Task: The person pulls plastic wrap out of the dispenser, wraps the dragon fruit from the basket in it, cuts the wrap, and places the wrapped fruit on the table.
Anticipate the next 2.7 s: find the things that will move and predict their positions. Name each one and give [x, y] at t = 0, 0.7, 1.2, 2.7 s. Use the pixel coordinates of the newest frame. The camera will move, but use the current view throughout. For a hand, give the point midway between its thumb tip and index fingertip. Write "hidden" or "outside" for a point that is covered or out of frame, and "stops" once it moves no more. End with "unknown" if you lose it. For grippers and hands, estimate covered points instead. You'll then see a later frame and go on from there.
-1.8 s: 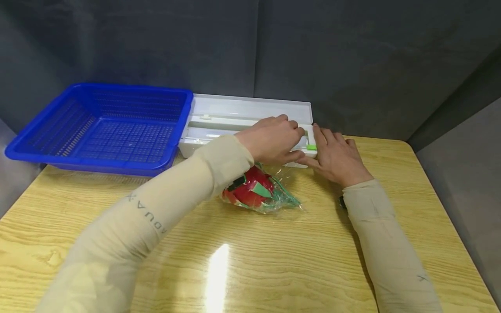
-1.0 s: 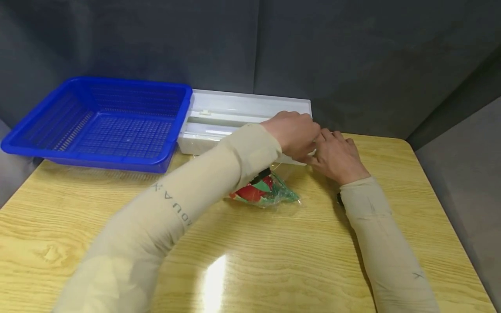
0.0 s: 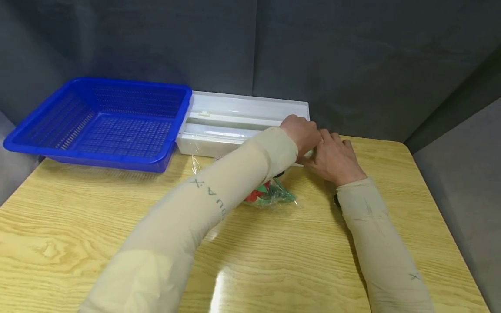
left hand: [311, 149] [317, 146] [316, 144] [298, 139]

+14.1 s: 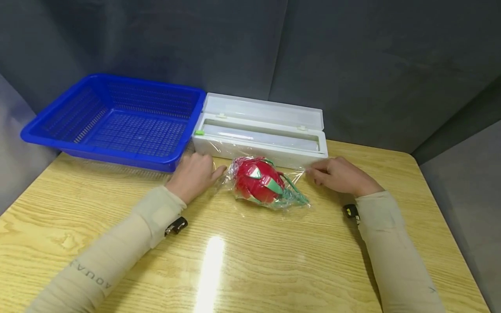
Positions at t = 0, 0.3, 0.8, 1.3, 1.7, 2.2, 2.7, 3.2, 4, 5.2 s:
left hand: [224, 173] [223, 169] [223, 166] [227, 163] [228, 159] [231, 146] [237, 148] [242, 153] [247, 156] [259, 176]
right hand: [315, 177] [314, 177] [311, 171] [310, 171] [308, 169] [307, 165] [306, 164] [307, 163] [303, 168] [289, 180]

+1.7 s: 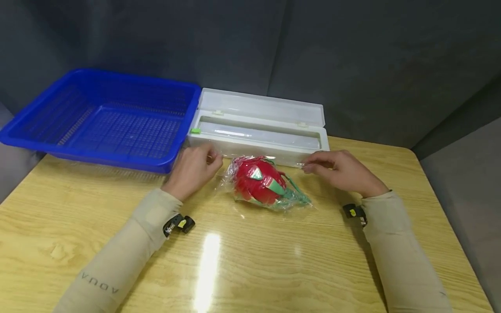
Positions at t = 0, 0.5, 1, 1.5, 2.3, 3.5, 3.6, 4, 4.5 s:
left hand: [226, 159] [229, 145] [236, 147] [241, 153] [246, 156] [260, 177] stops
right hand: [310, 167] [309, 164] [308, 162] [309, 162] [306, 167] [292, 180] [291, 182] [286, 189] [285, 192]

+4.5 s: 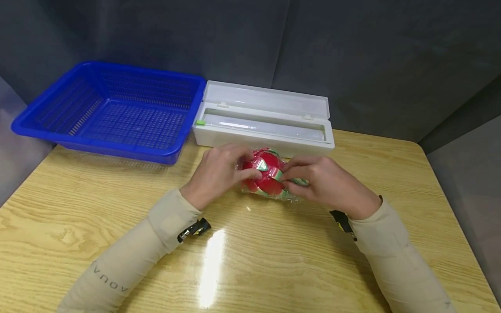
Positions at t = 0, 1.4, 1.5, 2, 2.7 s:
left hand: [264, 170] [264, 168] [263, 169] [263, 169] [253, 166]
right hand: [288, 185] [281, 166] [278, 166] [262, 176] [260, 179]

